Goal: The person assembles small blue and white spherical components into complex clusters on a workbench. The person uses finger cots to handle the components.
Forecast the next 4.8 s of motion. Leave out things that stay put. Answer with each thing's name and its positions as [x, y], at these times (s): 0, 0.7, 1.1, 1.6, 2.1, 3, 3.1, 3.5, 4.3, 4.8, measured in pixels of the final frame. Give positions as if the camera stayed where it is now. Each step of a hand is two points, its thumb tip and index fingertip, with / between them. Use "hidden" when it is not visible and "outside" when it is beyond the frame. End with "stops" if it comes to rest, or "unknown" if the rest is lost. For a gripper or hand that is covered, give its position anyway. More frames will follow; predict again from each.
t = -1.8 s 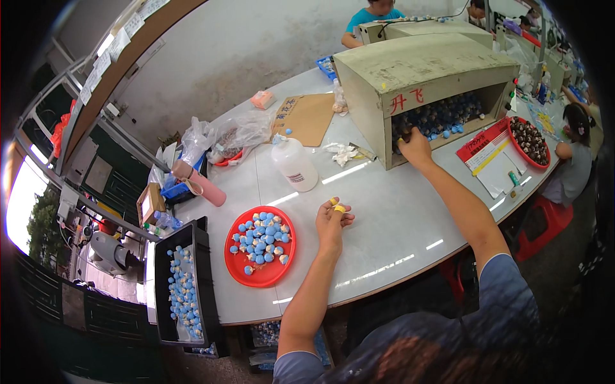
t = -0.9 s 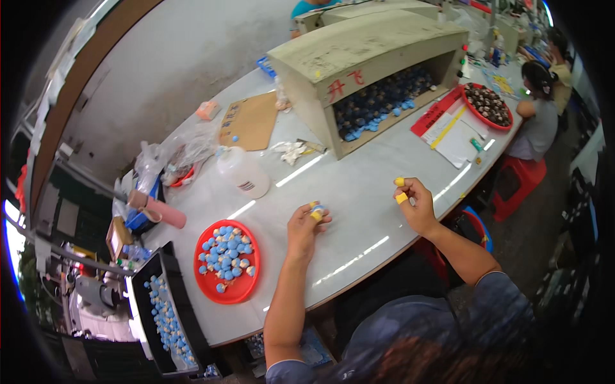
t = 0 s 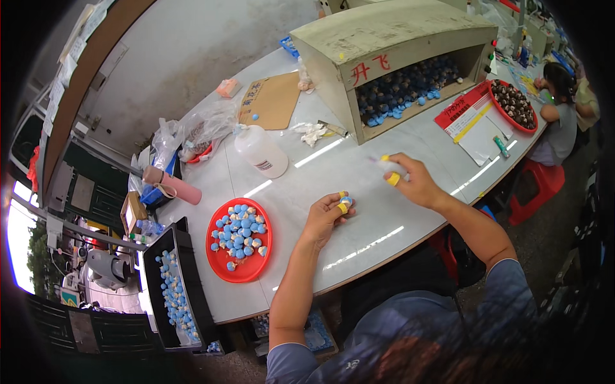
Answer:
small translucent glue bottle: [393, 168] [374, 201] [371, 203] [370, 208] [371, 208] [376, 194] [378, 191] [456, 172] [499, 162] [499, 162]
left hand: [347, 202]/[348, 195] [354, 211]/[357, 204] [354, 210]/[356, 204] [349, 206]/[353, 201] [350, 205]/[352, 201] [347, 206]/[350, 199] [346, 205]/[350, 199] [342, 202]/[342, 197] [344, 201]/[342, 196] [344, 198]/[342, 192]
right hand: [386, 176]/[388, 162] [369, 206]/[369, 196] [365, 207]/[366, 198] [366, 212]/[367, 201] [367, 213]/[367, 201] [372, 199]/[374, 186] [375, 195]/[376, 182] [452, 176]/[455, 165] [469, 156]/[475, 148] [383, 123]/[378, 115]

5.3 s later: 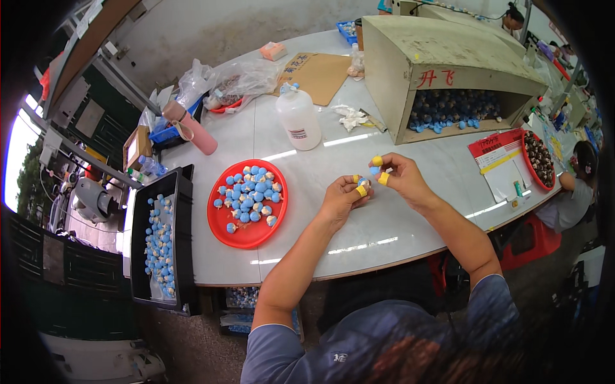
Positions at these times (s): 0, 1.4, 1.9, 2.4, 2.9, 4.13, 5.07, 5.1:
blue and white round toy head: [363, 184] [365, 186] [367, 187] [368, 187] [365, 189] [368, 196] [363, 186] [363, 186]
small blue cap piece: [375, 171] [369, 182] [370, 183] [370, 183] [367, 185] hidden [365, 182] [365, 183]
left hand: [367, 186]/[363, 180] [364, 184]/[364, 180] [365, 183]/[364, 181] [366, 185]/[366, 182] [362, 179]/[369, 186] [366, 183]/[368, 192] [360, 183]/[359, 180] [360, 184]/[359, 180]
right hand: [379, 173]/[377, 161] [373, 185]/[374, 176] [374, 185]/[374, 177] [375, 185]/[376, 180] [367, 186]/[373, 184] [371, 184]/[375, 192] [373, 182]/[368, 179] [373, 183]/[368, 179]

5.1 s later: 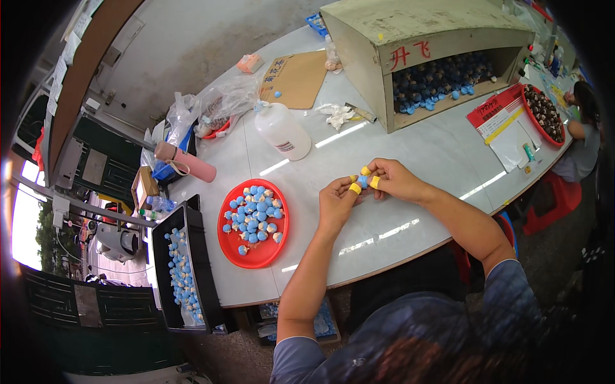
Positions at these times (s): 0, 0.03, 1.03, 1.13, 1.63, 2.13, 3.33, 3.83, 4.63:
left hand: [358, 182]/[357, 178] [358, 183]/[357, 179] [360, 187]/[360, 185] [360, 188]/[360, 186] [363, 190]/[361, 189] [360, 190]/[358, 186] [354, 182]/[356, 183] [360, 189]/[359, 186] [356, 170]/[354, 171]

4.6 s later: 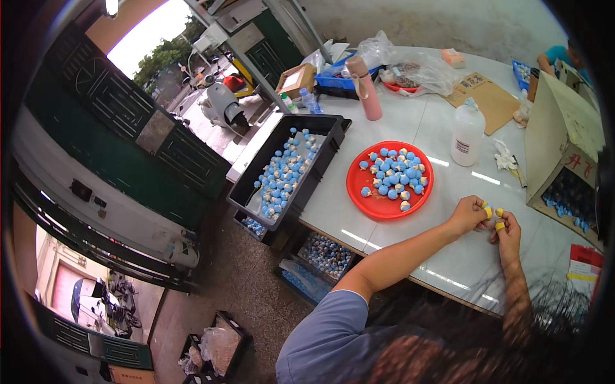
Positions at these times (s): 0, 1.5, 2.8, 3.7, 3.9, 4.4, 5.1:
small translucent glue bottle: [570, 320] [570, 320] [570, 320] [541, 250] [515, 255] [512, 261] [505, 264]
blue and white round toy head: [491, 220] [361, 171] stops
blue and white round toy head: hidden hidden [495, 235] [489, 237] [489, 243] stops
left hand: [490, 207]/[485, 207] [482, 229]/[486, 210] [497, 237]/[496, 228] [489, 237]/[491, 230] [489, 242]/[491, 236] [491, 251]/[493, 247] [489, 246]/[492, 243]
right hand: [497, 219]/[494, 212] [495, 217]/[493, 209] [503, 254]/[511, 239] [537, 251]/[542, 246] [508, 255]/[515, 245] [504, 259]/[510, 254] [497, 262]/[506, 257]

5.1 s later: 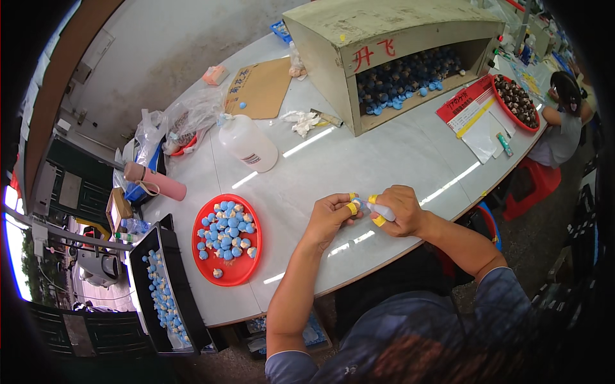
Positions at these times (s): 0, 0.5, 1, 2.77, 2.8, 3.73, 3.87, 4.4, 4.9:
small translucent glue bottle: [381, 211] [382, 212] [383, 210] [502, 162] stops
blue and white round toy head: [357, 204] [356, 203] [357, 204] [347, 195] [346, 195] [341, 187] [338, 186] [344, 187] [346, 187]
small blue cap piece: hidden hidden hidden hidden hidden [359, 140] [340, 179] [346, 182] [348, 183]
left hand: [357, 204]/[359, 197] [356, 203]/[357, 195] [357, 204]/[359, 197] [348, 195]/[345, 189] [348, 195]/[345, 189] [345, 188]/[340, 185] [341, 185]/[336, 183] [340, 187]/[343, 181] [343, 186]/[344, 180]
right hand: [374, 212]/[377, 202] [375, 214]/[377, 203] [376, 212]/[379, 202] [477, 154]/[486, 146] [464, 149]/[469, 140] [372, 137]/[367, 125] [349, 179]/[343, 168] [351, 186]/[345, 174] [355, 184]/[349, 174]

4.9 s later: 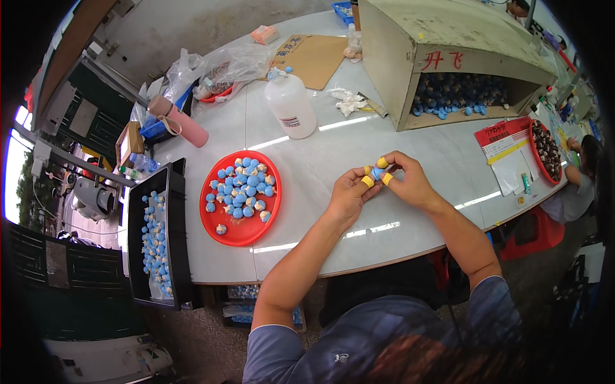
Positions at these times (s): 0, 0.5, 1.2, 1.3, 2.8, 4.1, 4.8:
right hand: [385, 176]/[382, 164] [384, 176]/[383, 167] [376, 172]/[382, 185] [376, 172]/[381, 184] [380, 173]/[375, 170] [380, 178]/[377, 173] [381, 181]/[378, 176]

